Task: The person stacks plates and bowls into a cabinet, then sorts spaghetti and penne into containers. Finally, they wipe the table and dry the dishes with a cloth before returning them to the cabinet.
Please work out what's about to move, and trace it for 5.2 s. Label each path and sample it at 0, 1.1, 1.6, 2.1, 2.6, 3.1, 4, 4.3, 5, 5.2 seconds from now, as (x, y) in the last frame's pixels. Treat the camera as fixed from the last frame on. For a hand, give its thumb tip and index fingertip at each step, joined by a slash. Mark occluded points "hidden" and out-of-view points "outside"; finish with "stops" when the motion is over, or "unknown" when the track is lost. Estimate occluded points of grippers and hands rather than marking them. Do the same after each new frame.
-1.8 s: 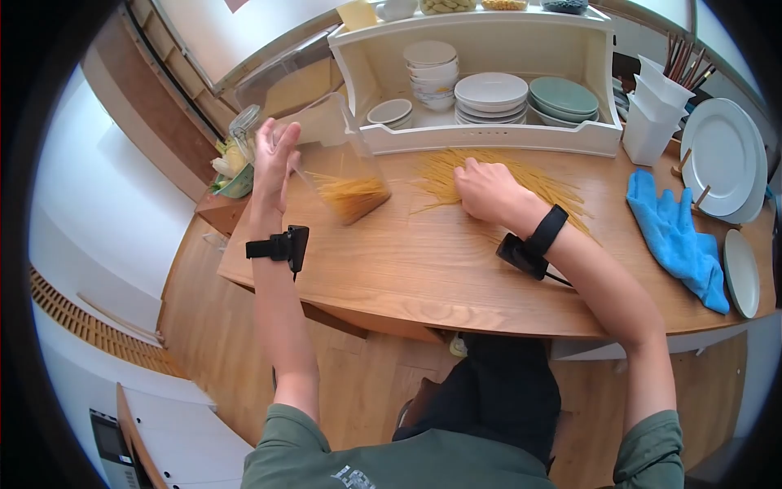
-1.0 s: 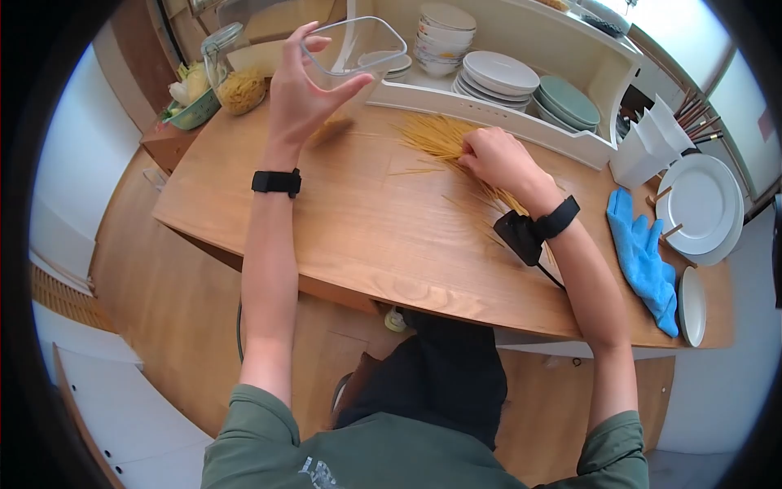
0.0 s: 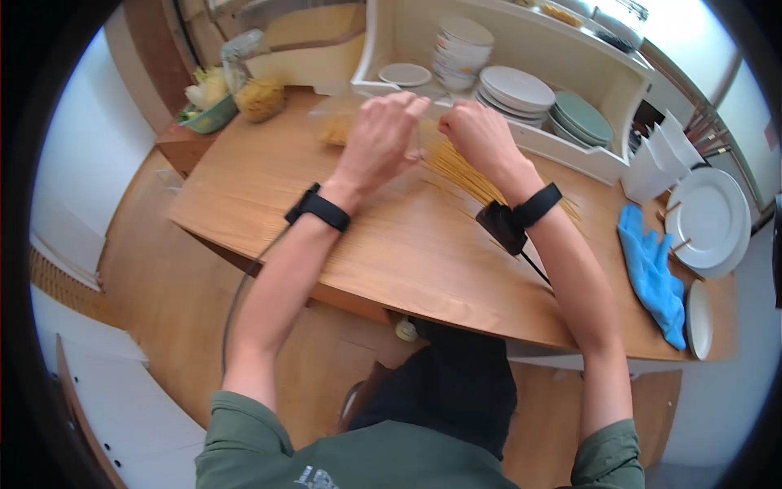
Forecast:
clear plastic container: (364, 120) (359, 101) (368, 101) (384, 102) (384, 107) (375, 103) (353, 95) (355, 93) (372, 92) (377, 91)
left hand: (422, 148)/(427, 99) (406, 116)/(365, 59) (413, 126)/(384, 66) (413, 129)/(390, 70) (416, 130)/(396, 72) (414, 122)/(366, 55) (399, 105)/(328, 53) (399, 103)/(331, 51) (405, 112)/(353, 58) (405, 112)/(355, 57)
right hand: (450, 131)/(452, 126) (454, 189)/(452, 181) (455, 172)/(468, 161) (471, 158)/(478, 161) (472, 162)/(474, 162) (491, 104)/(494, 106) (410, 57)/(405, 50) (403, 223)/(418, 212) (480, 180)/(479, 174) (475, 172)/(473, 164)

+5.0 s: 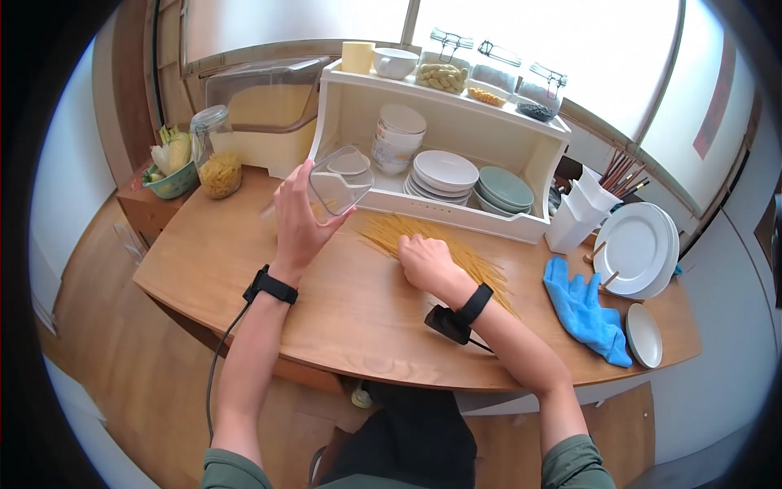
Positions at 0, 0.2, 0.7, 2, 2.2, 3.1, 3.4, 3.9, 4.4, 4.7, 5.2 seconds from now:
clear plastic container: (323, 191) (326, 189) (332, 190) (345, 198) (345, 197) (345, 194) (345, 193) (352, 202) stops
small bunch of spaghetti: hidden hidden (425, 251) (370, 193) hidden hidden hidden hidden hidden hidden hidden
small bunch of spaghetti: hidden hidden hidden hidden hidden hidden (456, 240) (451, 154) hidden hidden hidden
left hand: (348, 206)/(308, 160) (348, 206)/(310, 159) (352, 208)/(315, 162) (365, 218)/(328, 169) (364, 218)/(325, 169) unknown
right hand: (414, 258)/(412, 252) (409, 251)/(407, 244) (421, 245)/(416, 239) (387, 179)/(383, 171) (387, 185)/(380, 177) (437, 245)/(447, 241) (446, 231)/(453, 236) (470, 132)/(464, 131) (399, 186)/(388, 177) (497, 189)/(497, 187) (522, 249)/(526, 250)

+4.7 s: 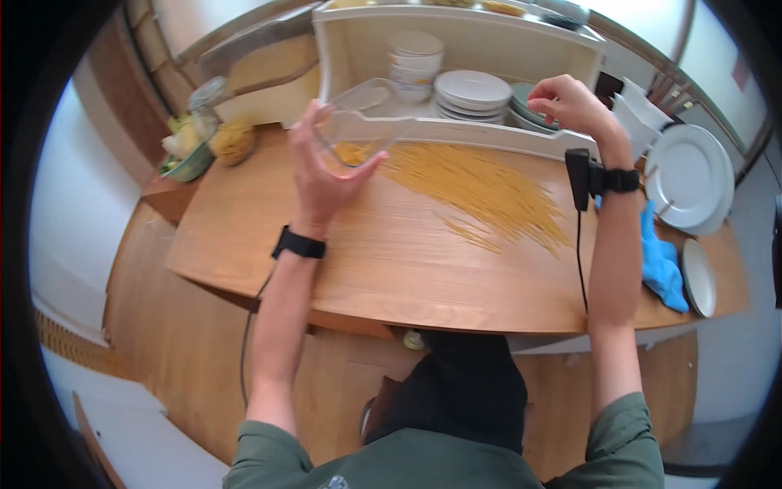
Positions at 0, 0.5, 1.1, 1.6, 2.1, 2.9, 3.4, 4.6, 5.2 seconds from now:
small bunch of spaghetti: hidden hidden hidden hidden hidden (491, 169) (483, 66) (366, 113) hidden
left hand: (379, 150)/(313, 101) (380, 150)/(318, 100) (383, 151)/(326, 102) (379, 147)/(316, 99) (384, 150)/(324, 100) (386, 153)/(327, 101) (392, 157)/(335, 104) (398, 159)/(322, 96) (386, 150)/(305, 91)
right hand: (532, 100)/(532, 99) (569, 171)/(574, 172) (468, 83)/(467, 85) (448, 94)/(452, 89) (455, 175)/(472, 164) (466, 153)/(475, 150) (474, 53)/(477, 53) (361, 127)/(369, 111) (452, 68)/(448, 60)

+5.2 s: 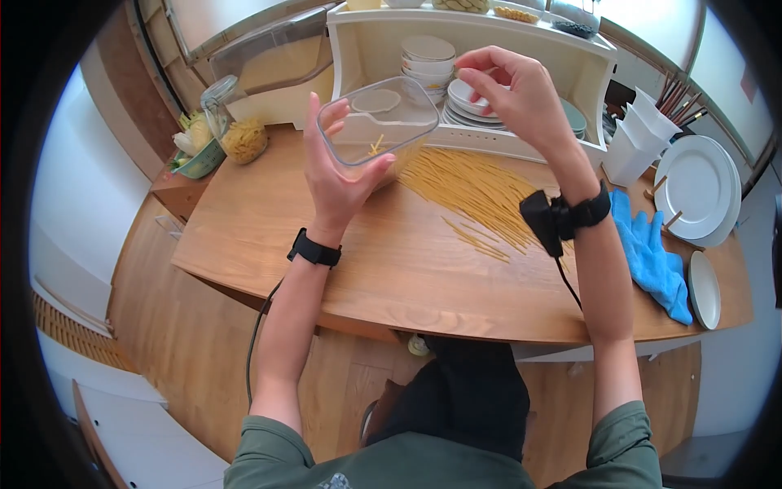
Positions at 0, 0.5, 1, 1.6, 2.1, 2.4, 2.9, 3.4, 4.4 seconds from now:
clear plastic container: (373, 134) (355, 139) (353, 138) (354, 138) (354, 138) (354, 138) (353, 141) (340, 143) (349, 136)
small bunch of spaghetti: hidden hidden hidden (497, 144) (538, 109) (547, 91) (524, 47) (361, 70) hidden
left hand: (398, 155)/(318, 94) (363, 133)/(285, 95) (354, 126)/(284, 95) (355, 130)/(286, 95) unknown
right hand: (465, 75)/(461, 67) (465, 192)/(482, 174) (470, 186)/(488, 177) (481, 136)/(497, 143) (530, 84)/(531, 97) (557, 60)/(549, 71) (552, 23)/(546, 27) (349, 55)/(358, 58) (466, 130)/(471, 123)

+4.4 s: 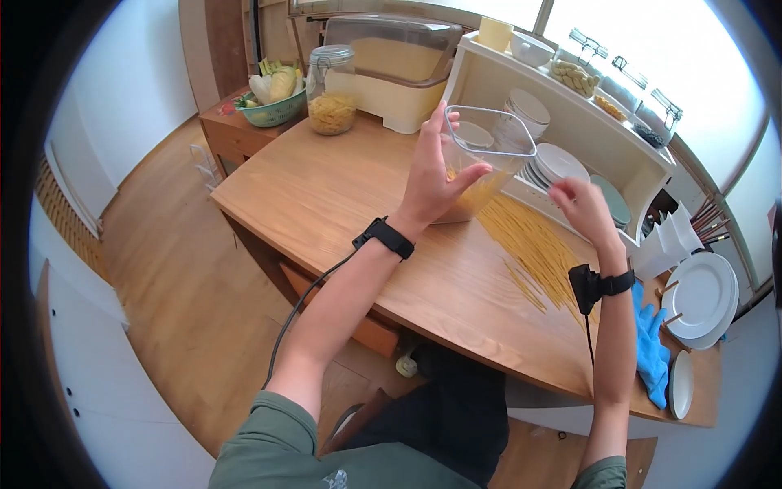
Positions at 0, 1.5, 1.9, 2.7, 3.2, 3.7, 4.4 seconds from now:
small bunch of spaghetti: hidden hidden (563, 203) (600, 93) (545, 89) (549, 92) (538, 87)
right hand: (552, 195)/(555, 190) (544, 234)/(556, 236) (560, 214)/(571, 217) (622, 54)/(602, 75) (544, 75)/(536, 94) (551, 80)/(538, 95) (534, 79)/(523, 96)

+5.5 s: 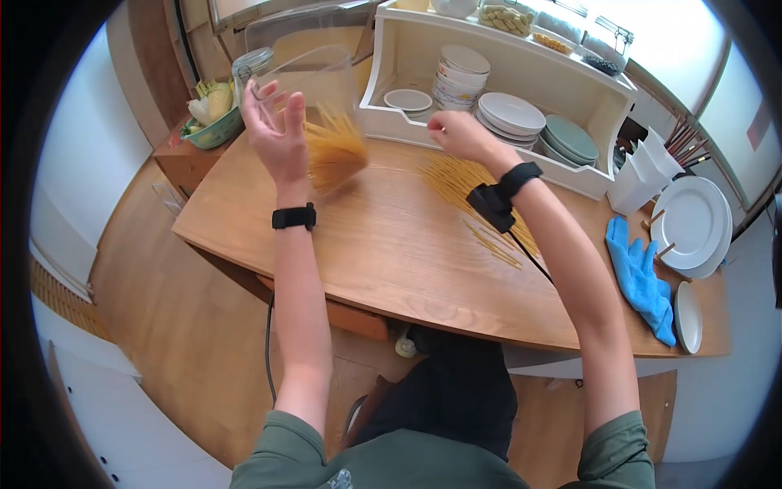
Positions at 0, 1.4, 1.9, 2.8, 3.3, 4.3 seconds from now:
clear plastic container: (315, 122) (429, 142) (440, 138) (426, 141) stops
small bunch of spaghetti: hidden hidden hidden (530, 138) (530, 69) (450, 66)
left hand: (301, 92)/(254, 80) (411, 103)/(375, 70) (418, 93)/(402, 62) (396, 102)/(387, 64) stops
right hand: (433, 128)/(432, 128) (510, 203)/(515, 190) (503, 206)/(514, 194) (521, 142)/(530, 153) (524, 51)/(523, 69) (439, 74)/(448, 82)

